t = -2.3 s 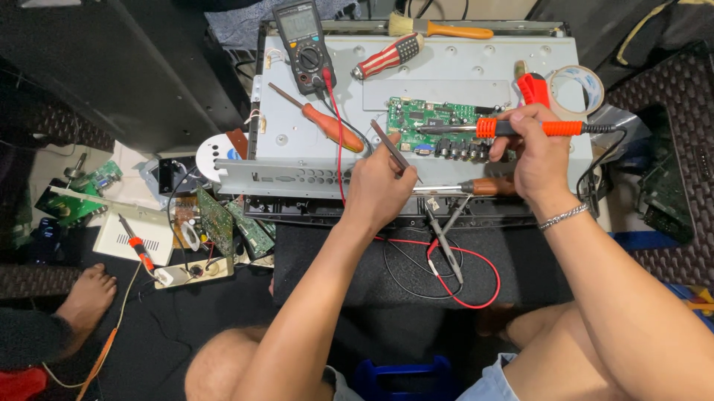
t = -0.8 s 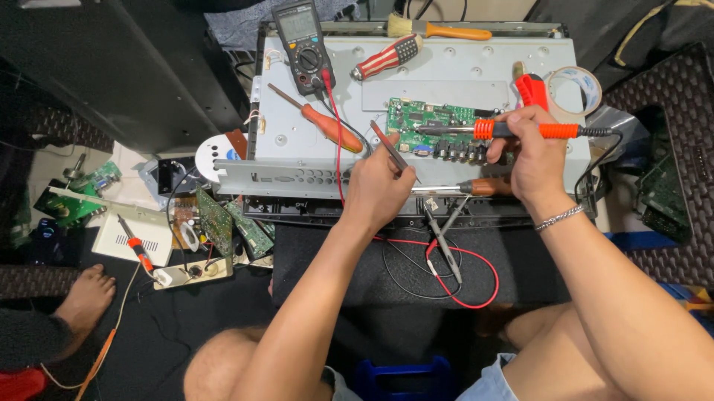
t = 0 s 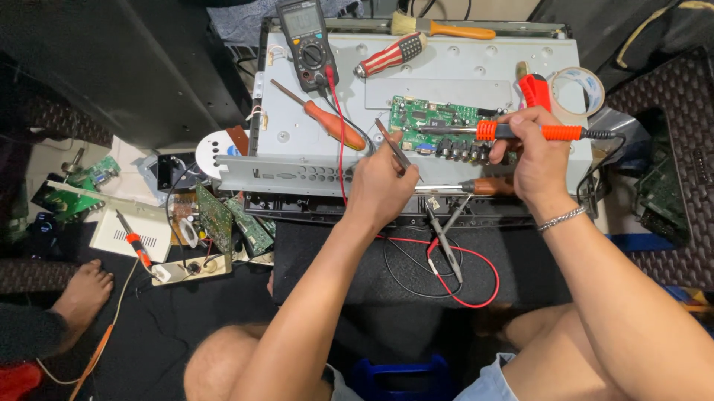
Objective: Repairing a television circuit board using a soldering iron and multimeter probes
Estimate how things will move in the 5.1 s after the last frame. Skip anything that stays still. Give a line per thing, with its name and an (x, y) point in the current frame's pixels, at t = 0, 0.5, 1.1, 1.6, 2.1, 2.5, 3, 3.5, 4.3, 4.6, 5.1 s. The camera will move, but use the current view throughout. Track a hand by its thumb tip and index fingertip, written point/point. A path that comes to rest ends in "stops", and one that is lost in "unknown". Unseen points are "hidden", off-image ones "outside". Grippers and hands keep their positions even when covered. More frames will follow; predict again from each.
orange and black soldering iron: (505, 131) (507, 130) (508, 130) (579, 107) outside (556, 206) hidden hidden hidden hidden hidden
dark metal tweezers: (394, 146) (394, 146) (393, 146) (391, 146) (414, 155) (414, 165) (395, 164) (429, 139) (473, 108) stops
left hand: (411, 170)/(400, 137) (412, 170)/(401, 136) (409, 168)/(399, 134) (415, 169)/(400, 138) (435, 168)/(434, 138) (440, 162)/(436, 138) (428, 158)/(425, 148) (439, 138)/(459, 108) (411, 144)/(409, 109) (413, 148)/(408, 120) (414, 149)/(407, 120)
right hand: (515, 121)/(506, 119) (521, 117)/(510, 118) (522, 118)/(511, 120) (605, 95)/(580, 96) outside (573, 212)/(555, 206) (565, 203)/(547, 208) (459, 126)/(455, 80) (445, 120)/(441, 108) stops

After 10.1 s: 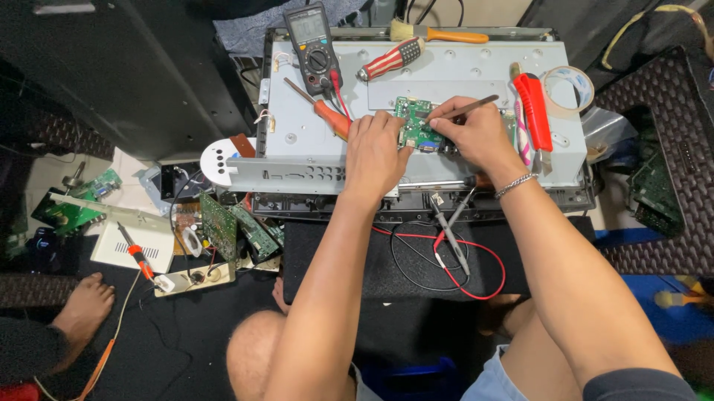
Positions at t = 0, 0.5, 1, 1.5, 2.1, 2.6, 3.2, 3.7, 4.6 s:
dark metal tweezers: (462, 109) (461, 111) (462, 111) (459, 112) (463, 105) (475, 101) (489, 100) stops
left hand: (408, 151)/(402, 124) (409, 151)/(402, 123) (408, 151)/(402, 124) (410, 152)/(403, 125) (409, 151)/(404, 124) (415, 144)/(406, 119) (417, 132)/(416, 132) (414, 123)/(415, 120) (418, 128)/(418, 123)
right hand: (433, 125)/(432, 117) (433, 127)/(431, 117) (433, 126)/(431, 116) (431, 126)/(429, 117) (433, 124)/(433, 114) (438, 116)/(438, 106) (453, 104)/(452, 99) stops

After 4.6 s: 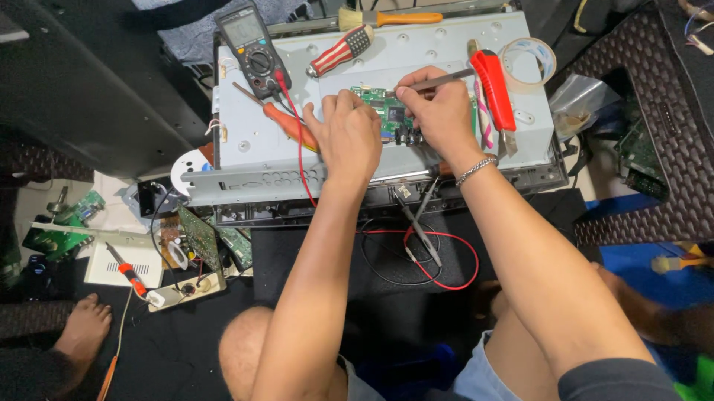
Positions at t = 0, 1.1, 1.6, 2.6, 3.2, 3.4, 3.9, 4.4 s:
dark metal tweezers: (434, 82) (429, 84) (434, 80) (409, 102) stops
left hand: (372, 122)/(371, 117) (373, 125)/(382, 130) (365, 105)/(363, 113) (372, 140)/(360, 112) stops
right hand: (400, 90)/(400, 92) (399, 89)/(399, 90) (401, 87)/(404, 86) (383, 114)/(381, 111) stops

